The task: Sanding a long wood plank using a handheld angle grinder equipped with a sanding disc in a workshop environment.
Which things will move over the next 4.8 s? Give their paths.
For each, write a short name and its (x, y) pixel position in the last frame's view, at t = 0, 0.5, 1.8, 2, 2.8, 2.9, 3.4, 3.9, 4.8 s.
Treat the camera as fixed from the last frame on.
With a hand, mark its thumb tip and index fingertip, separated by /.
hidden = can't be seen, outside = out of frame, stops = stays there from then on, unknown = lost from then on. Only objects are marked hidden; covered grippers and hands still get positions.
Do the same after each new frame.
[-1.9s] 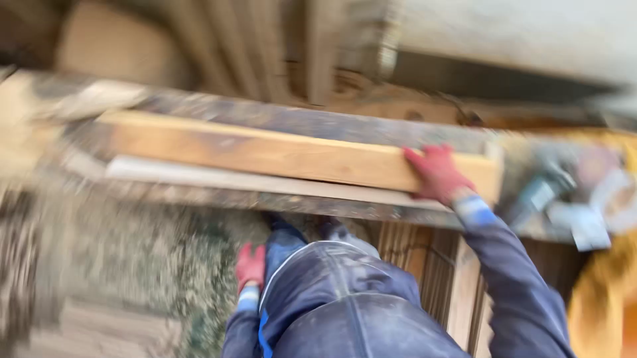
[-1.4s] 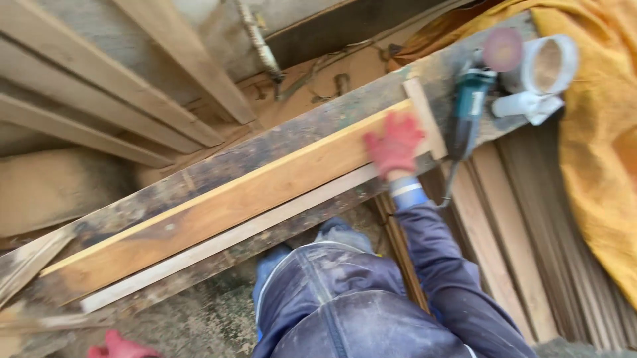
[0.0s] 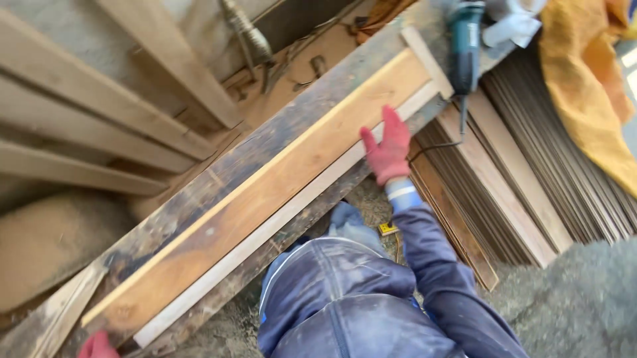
long honey-colored wood plank: (267, 192) (292, 183) stops
teal and silver angle grinder: (465, 42) (465, 42) (505, 76) (444, 191) outside outside (288, 356) outside (204, 331)
left hand: (94, 328)/(93, 329) (184, 263)/(156, 268) (505, 127)/(488, 116) (441, 198)/(423, 152) outside outside/(320, 336) (279, 327)/(294, 290) (266, 314)/(305, 305) (246, 292)/(242, 281)
right hand: (362, 127)/(386, 108) (478, 115)/(492, 109) (496, 97)/(466, 127) (446, 149)/(437, 210) outside/(345, 348) outside/(340, 340) (348, 351)/(306, 300) outside/(317, 295) (247, 352)/(256, 304)

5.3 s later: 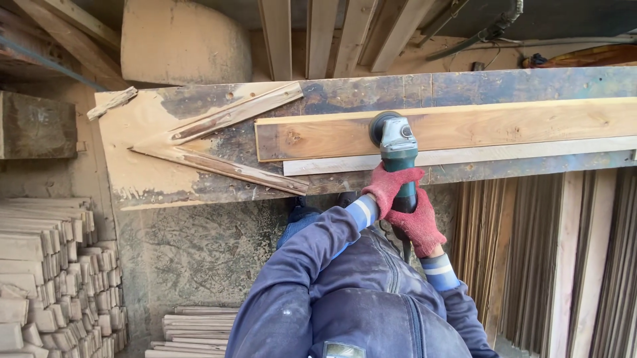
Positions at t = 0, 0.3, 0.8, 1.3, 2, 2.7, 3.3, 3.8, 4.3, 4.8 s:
teal and silver angle grinder: (399, 168) (395, 167) (370, 166) (385, 156) (438, 153) (423, 155) (391, 158) (419, 154) (354, 161) (453, 158)
left hand: (425, 173)/(408, 165) (417, 172)/(400, 166) (396, 165)/(378, 161) (406, 154)/(393, 153) (460, 152)/(439, 147) (451, 159)/(428, 151) (412, 161)/(398, 157) (451, 150)/(425, 150) (379, 158)/(361, 155) (479, 161)/(456, 153)
right hand: (379, 213)/(400, 197) (377, 214)/(396, 196) (359, 215)/(376, 190) (371, 208)/(388, 187) (414, 191)/(434, 183) (404, 200)/(423, 187) (374, 211)/(390, 185) (402, 201)/(419, 183) (353, 213)/(368, 178) (433, 199)/(448, 184)

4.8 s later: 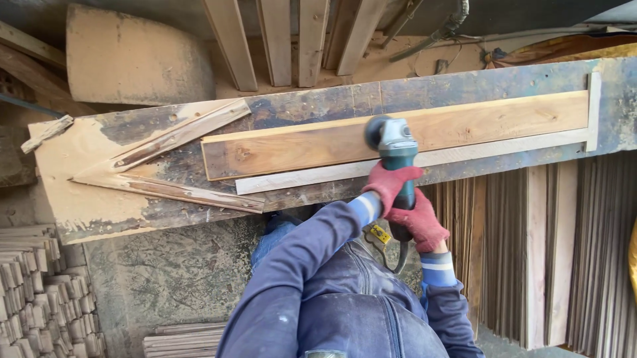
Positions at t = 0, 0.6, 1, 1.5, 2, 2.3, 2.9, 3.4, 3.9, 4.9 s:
teal and silver angle grinder: (398, 170) (364, 177) (318, 177) (269, 180) (342, 165) (298, 170) (387, 161) (403, 163) (290, 176) (406, 182)
left hand: (422, 171)/(403, 163) (386, 179)/(368, 172) (343, 177)/(327, 171) (278, 170)/(277, 168) (362, 159)/(350, 155) (315, 160)/(307, 162) (403, 150)/(394, 150) (418, 156)/(404, 154) (308, 165)/(300, 166) (423, 181)/(408, 173)
right hand: (379, 213)/(395, 196) (348, 226)/(365, 207) (307, 232)/(325, 206) (272, 237)/(285, 202) (331, 219)/(348, 197) (305, 227)/(317, 193) (374, 209)/(389, 189) (384, 210)/(400, 194) (293, 232)/(306, 197) (385, 222)/(400, 207)

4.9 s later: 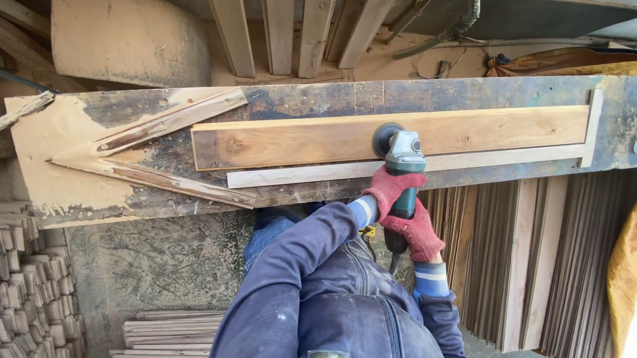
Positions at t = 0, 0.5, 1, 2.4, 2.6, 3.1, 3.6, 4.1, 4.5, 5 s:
teal and silver angle grinder: (403, 179) (319, 169) (228, 166) (240, 169) (274, 168) (229, 168) (338, 166) (290, 165) (221, 165) (225, 167)
left hand: (420, 178)/(405, 169) (340, 163)/(329, 159) (242, 153)/(239, 155) (260, 165)/(257, 160) (289, 167)/(284, 160) (247, 164)/(241, 160) (354, 163)/(344, 156) (307, 165)/(299, 159) (246, 161)/(241, 158) (248, 163)/(244, 160)
right hand: (378, 219)/(395, 204) (302, 221)/(318, 194) (228, 221)/(243, 184) (220, 225)/(245, 197) (248, 217)/(271, 198) (219, 221)/(241, 190) (310, 205)/(332, 194) (266, 213)/(287, 193) (208, 222)/(232, 194) (207, 224)/(233, 195)

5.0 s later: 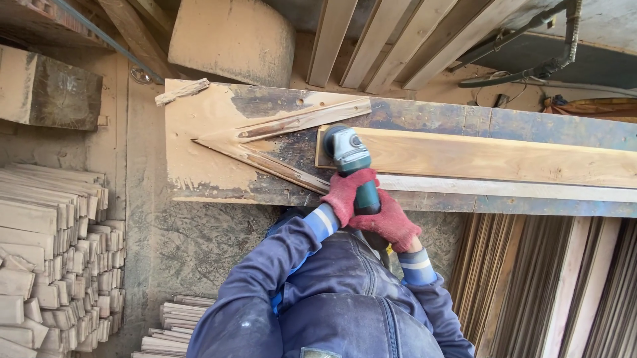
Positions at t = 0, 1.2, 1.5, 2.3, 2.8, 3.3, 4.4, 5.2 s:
teal and silver angle grinder: (356, 173) (480, 181) (431, 176) (373, 179) (356, 183) (477, 187) (395, 197) (368, 201)
left hand: (381, 172)/(367, 168) (497, 183)/(477, 175) (451, 176)/(435, 170) (394, 179)/(382, 173) (377, 180)/(364, 178) (495, 188)/(480, 179) (412, 196)/(400, 189) (386, 201)/(374, 193)
right hand: (343, 225)/(359, 200) (452, 217)/(467, 205) (408, 217)/(423, 201) (357, 229)/(373, 208) (346, 235)/(359, 203) (450, 223)/(464, 211) (379, 241)/(393, 222) (352, 248)/(368, 228)

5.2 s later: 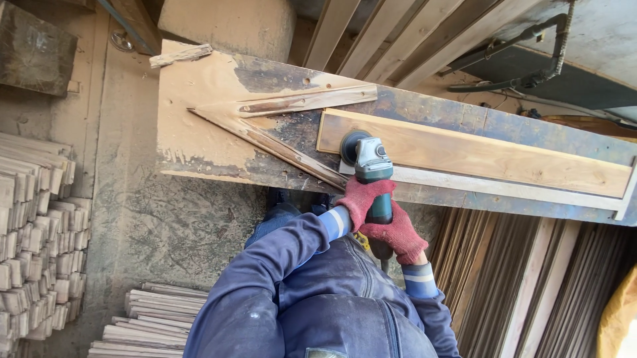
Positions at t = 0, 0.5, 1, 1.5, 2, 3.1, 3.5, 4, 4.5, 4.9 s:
teal and silver angle grinder: (375, 184) (369, 179) (382, 169) (395, 160) (370, 153) (504, 190) (546, 193) (477, 172) (387, 161) (367, 154)
left hand: (395, 186)/(381, 178) (390, 179)/(377, 175) (400, 170)/(385, 163) (415, 162)/(400, 155) (396, 153)/(381, 149) (518, 192)/(498, 183) (561, 196)/(540, 185) (494, 174)/(473, 167) (408, 156)/(393, 154) (389, 147)/(374, 145)
right hand: (356, 229)/(372, 212) (353, 228)/(368, 203) (362, 215)/(376, 195) (376, 207)/(390, 189) (357, 202)/(372, 180) (482, 226)/(493, 214) (517, 221)/(527, 214) (460, 215)/(470, 197) (380, 213)/(387, 187) (365, 205)/(372, 179)

